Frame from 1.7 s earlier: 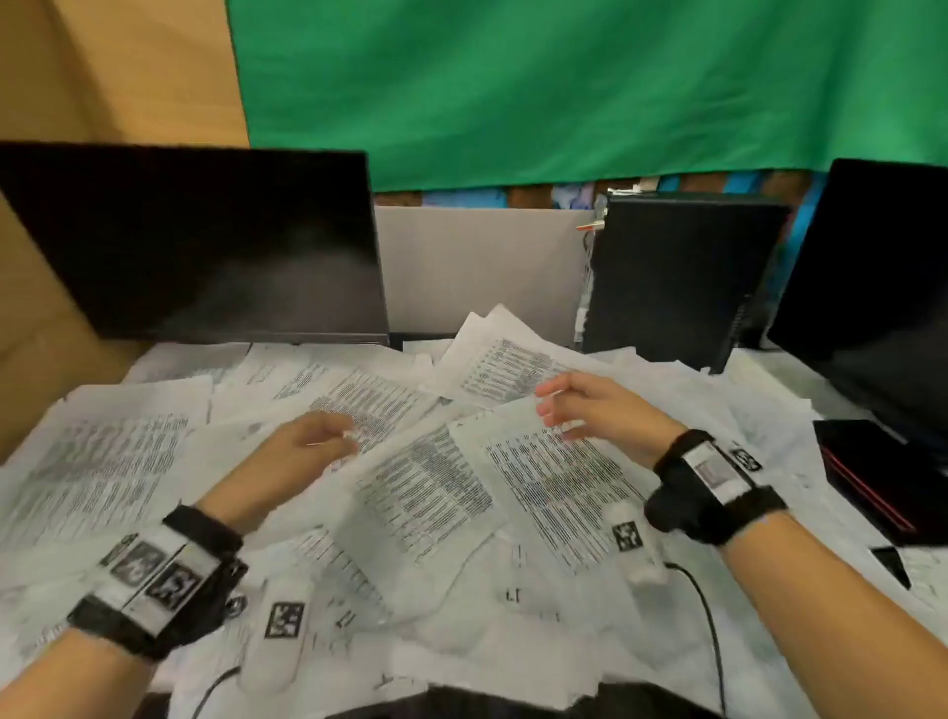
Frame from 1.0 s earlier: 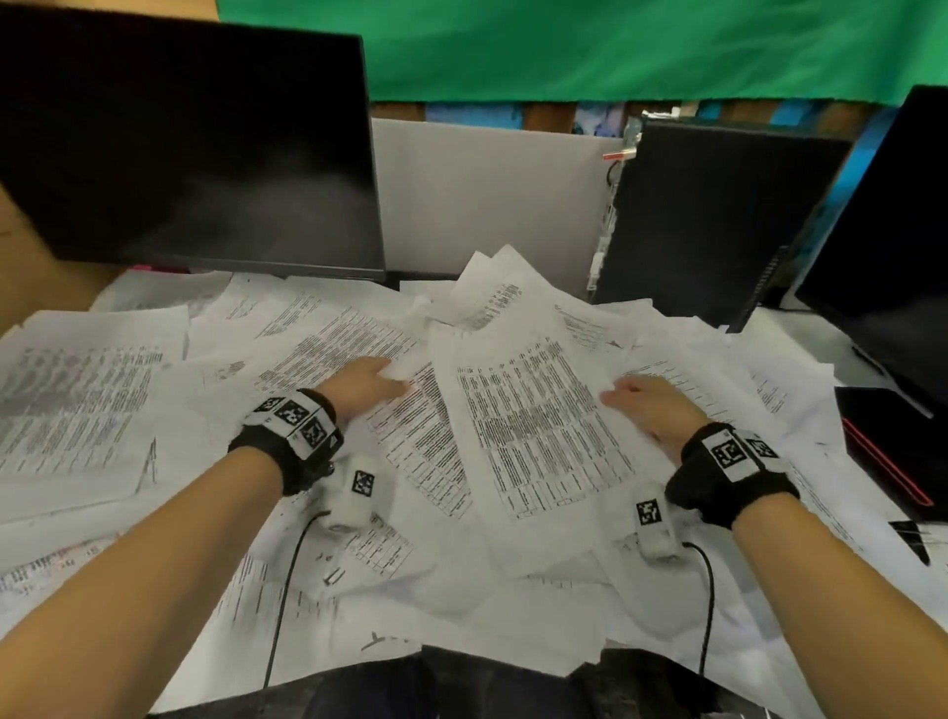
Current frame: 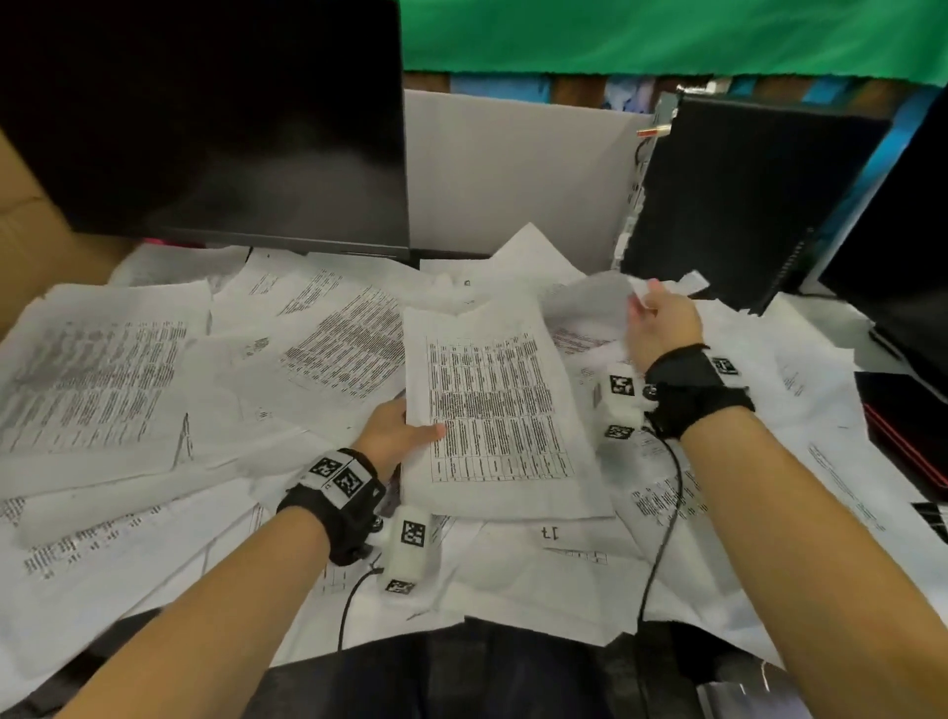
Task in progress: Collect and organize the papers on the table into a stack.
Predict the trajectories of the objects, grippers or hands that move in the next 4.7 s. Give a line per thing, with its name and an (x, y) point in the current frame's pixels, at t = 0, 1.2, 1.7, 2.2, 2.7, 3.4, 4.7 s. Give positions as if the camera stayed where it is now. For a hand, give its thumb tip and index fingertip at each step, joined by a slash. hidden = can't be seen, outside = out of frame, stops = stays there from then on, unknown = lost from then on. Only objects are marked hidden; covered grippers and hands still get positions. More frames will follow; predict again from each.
stack of printed papers: (493, 408) (482, 368) (500, 352) (516, 398) (530, 424) (519, 402) (509, 350)
printed table sheet: (731, 392) (731, 392) (670, 385) hidden hidden hidden hidden
printed table sheet: hidden hidden hidden (623, 372) (613, 294) hidden hidden
left hand: (447, 431)/(440, 405) (436, 379)/(436, 366) (448, 392)/(450, 366) (460, 416)/(467, 405) (468, 422)/(471, 409) (457, 432)/(458, 406) (458, 396)/(451, 347)
right hand: (617, 295)/(622, 305) (509, 350)/(536, 353) (677, 370)/(748, 384) (630, 408)/(646, 406) (654, 333)/(647, 328) (668, 390)/(708, 390) (609, 345)/(639, 340)

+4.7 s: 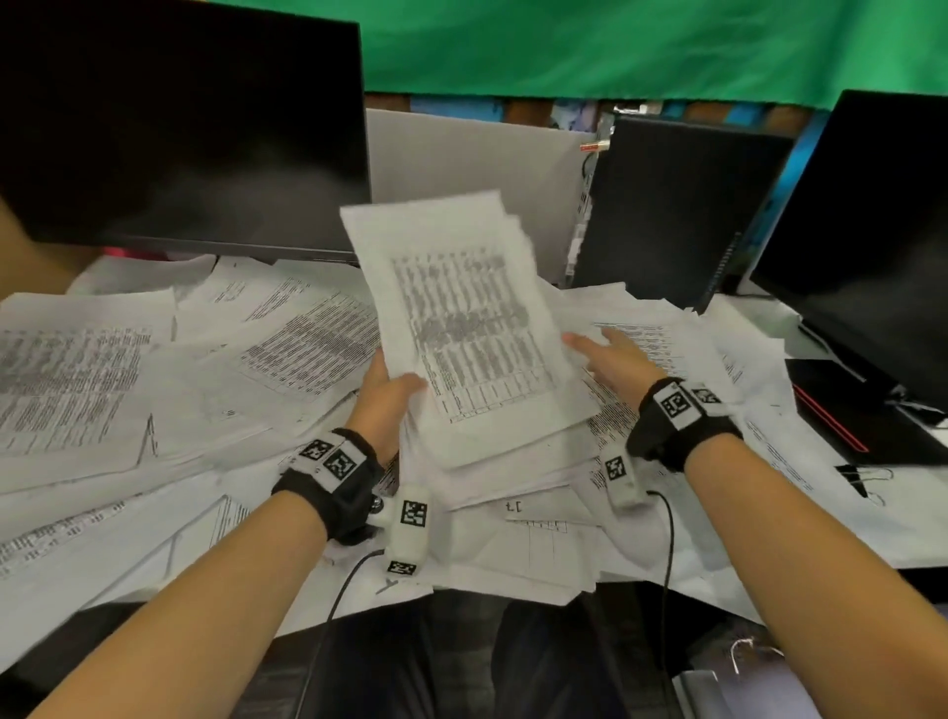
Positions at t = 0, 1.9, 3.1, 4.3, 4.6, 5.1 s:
stack of printed papers: (467, 329) (445, 377) (460, 382) (459, 242) (494, 146) (474, 236)
printed table sheet: (314, 344) (321, 338) (422, 256) hidden hidden hidden
left hand: (423, 383)/(416, 338) (340, 415)/(317, 366) (401, 301)/(418, 295) (406, 213)/(392, 189) (425, 114)/(406, 88) (413, 229)/(403, 221)
right hand: (562, 332)/(591, 331) (470, 385)/(485, 396) (495, 352)/(504, 380) (507, 239)/(513, 229) (537, 154)/(546, 142) (509, 241)/(522, 240)

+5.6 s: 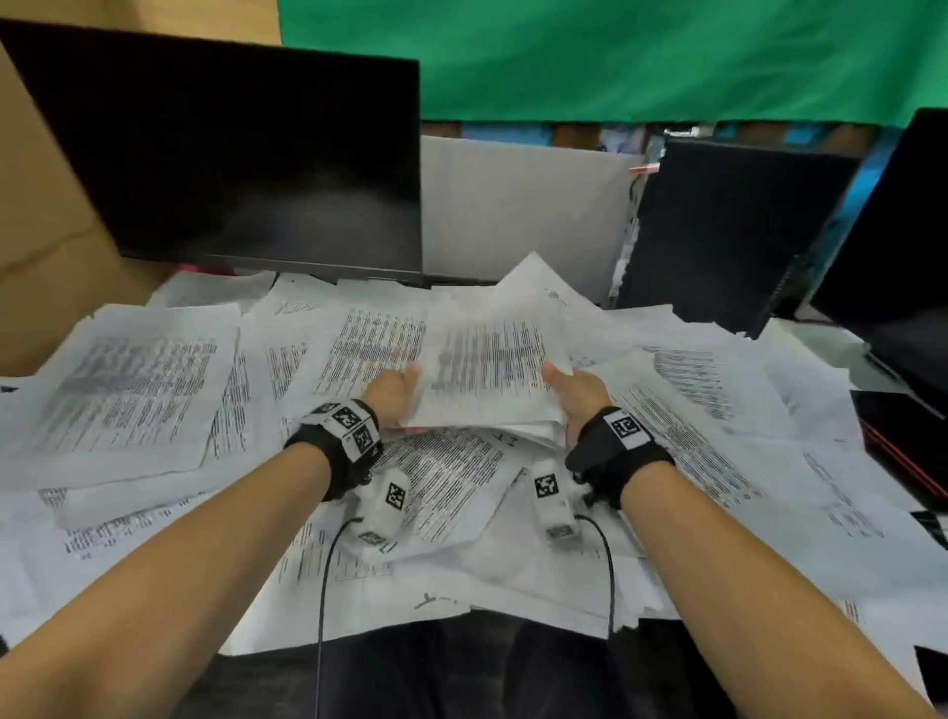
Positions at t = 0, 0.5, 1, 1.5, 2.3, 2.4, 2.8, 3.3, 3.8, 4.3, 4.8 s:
stack of printed papers: (489, 360) (480, 377) (479, 384) (510, 286) (496, 296) (488, 301) (477, 378) (473, 384) (473, 385) (454, 433) (464, 409)
pair of printed sheets: (370, 348) (370, 348) (370, 348) (370, 348) (370, 348) (370, 348) (370, 348) (349, 352) (343, 254) (445, 272) (537, 301)
left hand: (415, 359)/(416, 385) (407, 417)/(421, 392) (395, 384)/(403, 398) (426, 350)/(428, 331) (466, 387)/(441, 376) (455, 357)/(410, 359) (340, 376)/(304, 389) (310, 374)/(254, 378) (279, 202)/(273, 205) (345, 285)/(339, 282) (404, 382)/(393, 377)
right hand: (534, 367)/(544, 376) (520, 415)/(528, 429) (509, 409)/(526, 426) (535, 365)/(537, 340) (502, 358)/(522, 353) (500, 351)/(526, 355) (507, 394)/(520, 403) (510, 399)/(522, 408) (510, 402)/(515, 408) (520, 311)/(502, 328) (580, 342)/(582, 357)

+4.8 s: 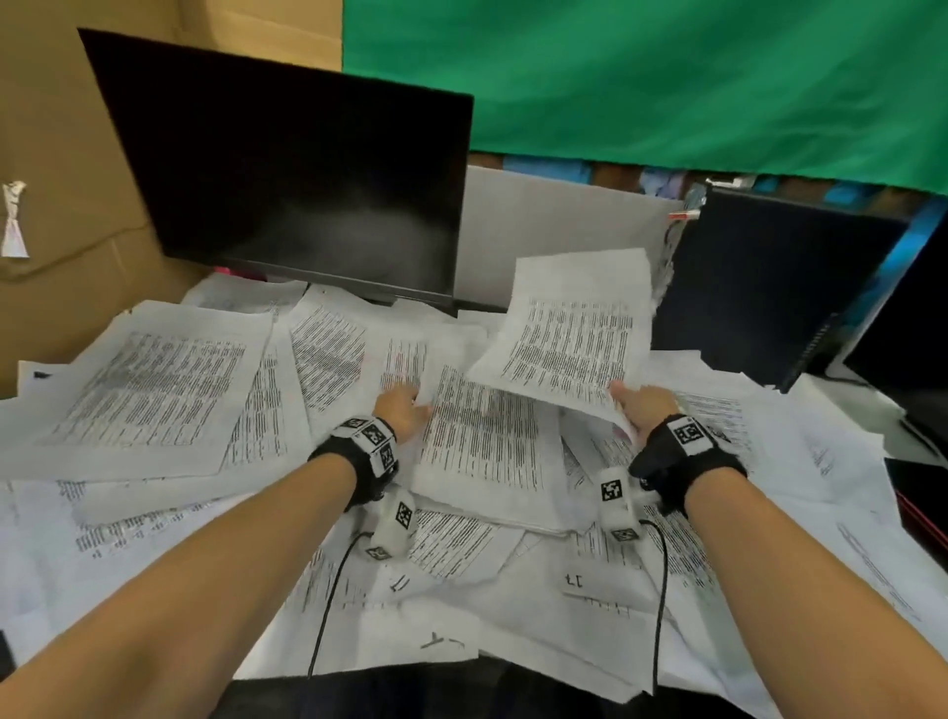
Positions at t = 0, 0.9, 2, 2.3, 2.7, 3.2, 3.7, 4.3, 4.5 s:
stack of printed papers: (486, 440) (491, 318) (421, 351) (411, 409) (363, 376) stops
pair of printed sheets: (570, 338) (512, 305) hidden hidden hidden hidden hidden hidden hidden
bunch of printed table sheets: (151, 390) (151, 390) (151, 390) (176, 391) (164, 390) (179, 377) (335, 347) (349, 377) (347, 375)
printed sheet with dense table: hidden hidden hidden hidden hidden hidden (178, 461) (131, 266) (178, 167)
left hand: (426, 406)/(415, 399) (434, 304)/(427, 293) (358, 367)/(348, 372) (149, 349)/(65, 359) (128, 393)/(51, 389) (117, 356)/(116, 355) (70, 388)/outside (74, 258)/(65, 256) (118, 139)/(93, 165)
right hand: (607, 382)/(608, 397) (534, 374)/(529, 341) (479, 375)/(493, 380) (486, 403)/(520, 385) (307, 379)/(330, 396) (241, 421)/(265, 415) (419, 419)/(427, 420) (425, 428)/(429, 419) (423, 430)/(426, 414)

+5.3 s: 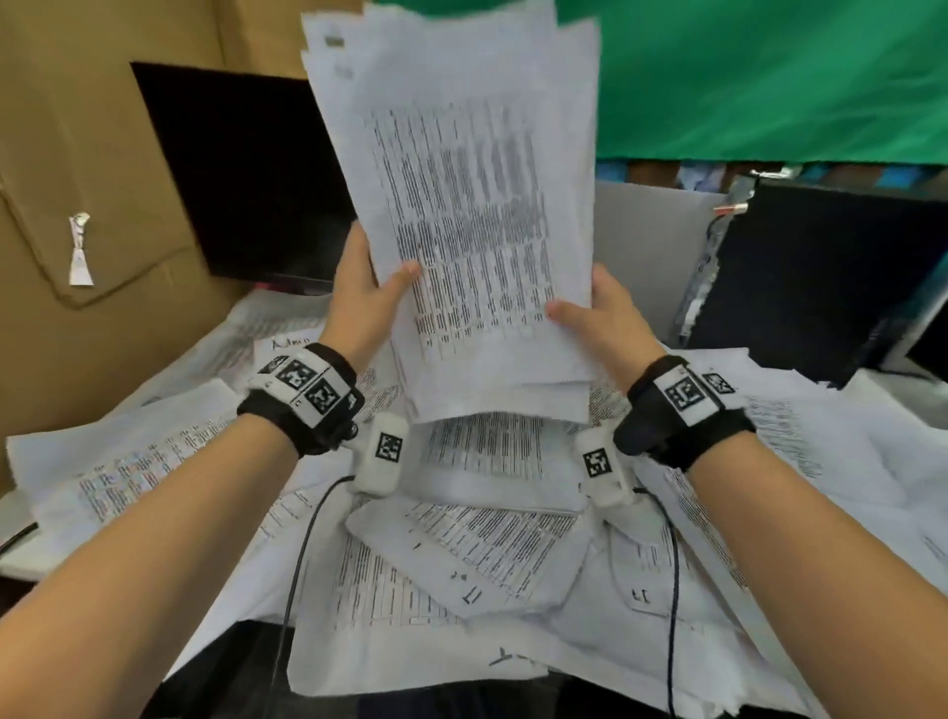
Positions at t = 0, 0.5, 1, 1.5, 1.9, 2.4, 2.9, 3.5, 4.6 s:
stack of printed papers: (496, 457) (496, 457) (496, 457) (496, 457) (509, 420) (484, 419) (478, 414) (420, 436) (420, 436)
bunch of printed table sheets: (467, 222) (539, 271) (515, 267) (519, 332) (498, 409) hidden hidden hidden hidden
printed sheets with one marked Admin: (289, 344) (289, 344) (289, 344) (289, 344) (289, 344) (353, 367) (357, 370) (343, 253) (403, 402)
white sheet with printed table: (133, 467) (133, 467) (133, 467) (133, 467) (133, 467) (133, 467) (133, 467) hidden (216, 493)
left hand: (413, 261)/(392, 210) (473, 136)/(461, 138) (454, 258)/(438, 240) (437, 321)/(430, 333) (430, 423)/(415, 422) (356, 375)/(322, 369) (325, 375)/(303, 364) (251, 276)/(242, 269) (145, 491)/(139, 480)
right hand: (546, 303)/(553, 275) (580, 179)/(589, 162) (567, 253)/(571, 259) (532, 360)/(537, 357) (530, 416)/(554, 410) (540, 433)/(545, 431) (546, 433)/(560, 427) (447, 331)/(455, 347) (444, 435)/(452, 441)

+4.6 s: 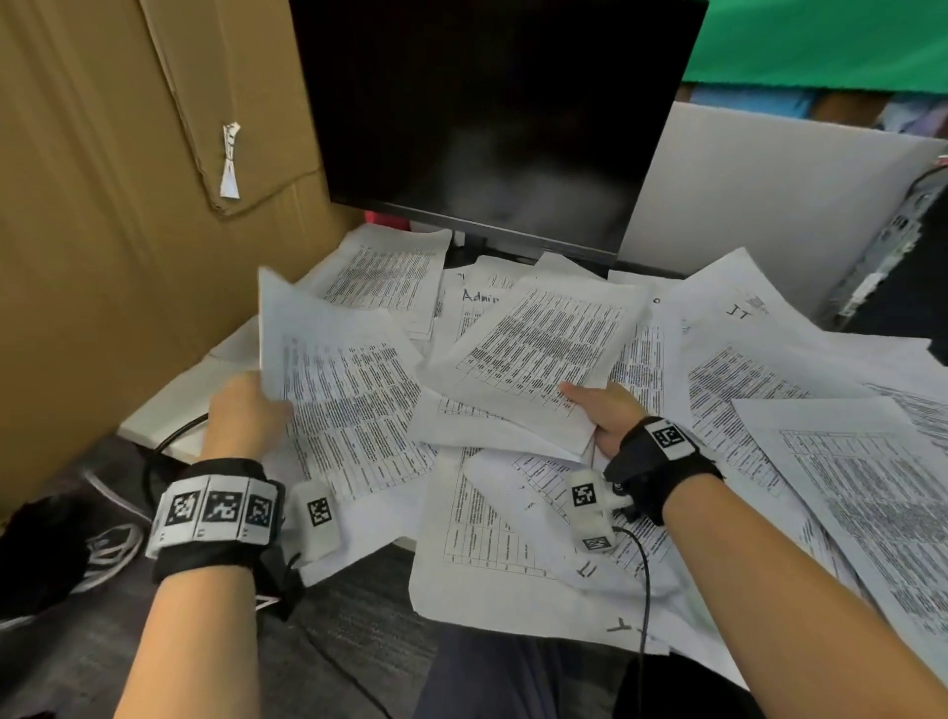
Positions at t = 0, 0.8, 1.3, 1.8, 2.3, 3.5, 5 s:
stack of printed papers: (644, 363) (644, 363) (644, 363) (644, 363) (664, 354) (710, 381) (659, 368)
printed sheets with one marked Admin: (536, 348) (717, 261) outside (826, 256) (699, 346) hidden hidden
white sheet with printed table: (348, 412) (545, 312) (687, 273) (712, 274) (637, 351) hidden hidden
left hand: (281, 400)/(275, 389) (471, 278)/(476, 275) (594, 197)/(521, 123) (632, 254)/(606, 240) (553, 349)/(540, 338) (593, 358)/(538, 361) (518, 332)/(482, 311)
right hand: (558, 389)/(562, 397) (625, 338)/(610, 332) (727, 260)/(732, 235) (715, 276)/(715, 269) (662, 382)/(678, 374) (716, 413)/(710, 388) (657, 394)/(667, 401)

